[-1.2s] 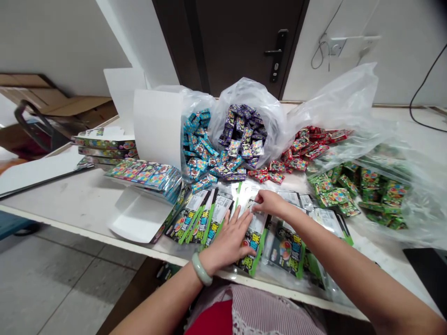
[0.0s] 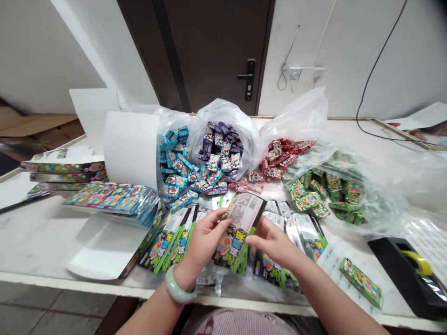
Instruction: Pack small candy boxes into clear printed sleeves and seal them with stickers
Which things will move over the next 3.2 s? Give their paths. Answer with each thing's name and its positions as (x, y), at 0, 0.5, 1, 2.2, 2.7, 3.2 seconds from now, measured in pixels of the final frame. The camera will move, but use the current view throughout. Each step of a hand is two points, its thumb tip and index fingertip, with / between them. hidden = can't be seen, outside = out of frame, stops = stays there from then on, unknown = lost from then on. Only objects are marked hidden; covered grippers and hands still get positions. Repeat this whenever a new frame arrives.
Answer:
green and black printed sleeve: (238, 232) (238, 231) (249, 249) (249, 283) stops
left hand: (232, 219)/(231, 212) (232, 242)/(234, 234) (237, 232)/(236, 218) (237, 238)/(239, 226) (242, 238)/(240, 239) (242, 246)/(244, 246)
right hand: (246, 234)/(244, 209) (247, 243)/(255, 243) (254, 267)/(249, 252) (265, 238)/(263, 231) (256, 236)/(260, 243) (261, 249)/(259, 248)

